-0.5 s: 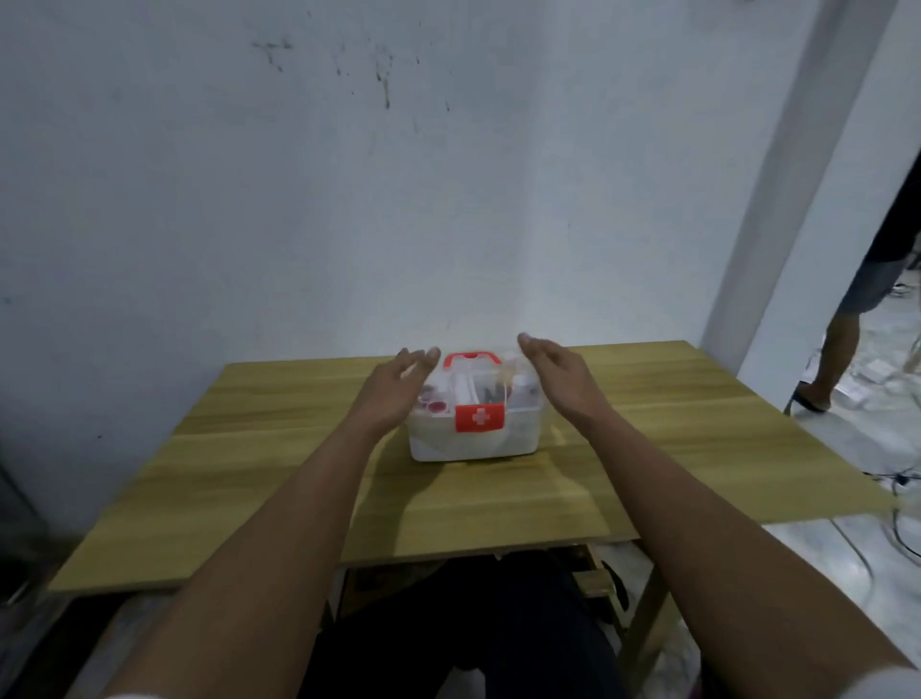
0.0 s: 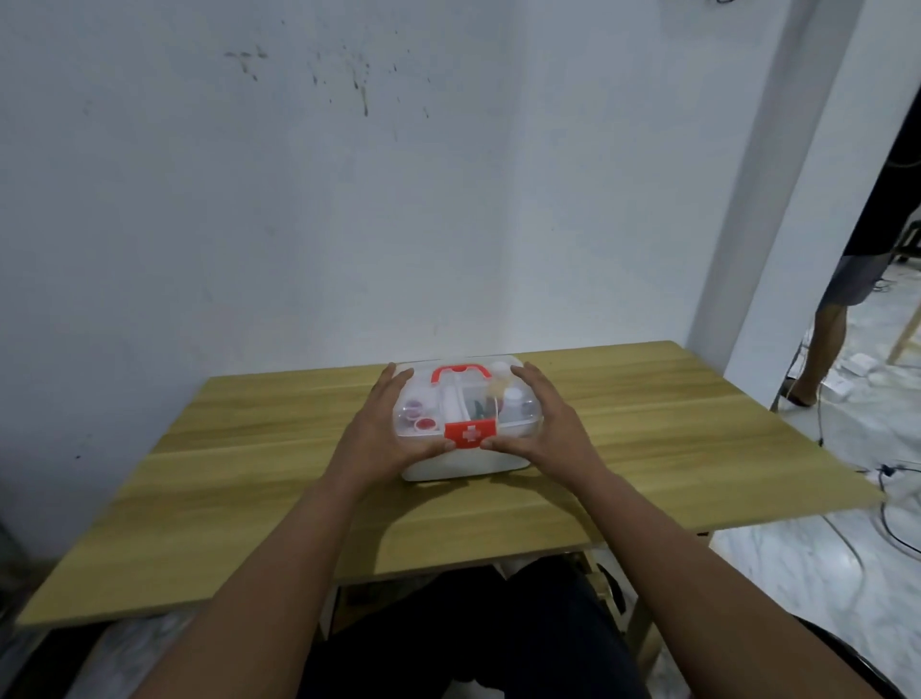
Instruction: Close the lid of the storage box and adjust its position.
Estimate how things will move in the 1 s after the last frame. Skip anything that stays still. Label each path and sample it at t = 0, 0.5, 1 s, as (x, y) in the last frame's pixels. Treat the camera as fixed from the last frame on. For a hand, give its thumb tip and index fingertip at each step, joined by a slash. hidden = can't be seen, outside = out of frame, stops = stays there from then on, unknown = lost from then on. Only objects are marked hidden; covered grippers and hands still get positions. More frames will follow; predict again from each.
white first aid box with clear lid and red handle: (466, 421) (462, 386) (451, 350)
left hand: (453, 443)/(411, 367) (447, 408)/(415, 339) (438, 369)/(411, 313)
right hand: (483, 443)/(512, 370) (479, 406)/(501, 341) (465, 366)/(484, 314)

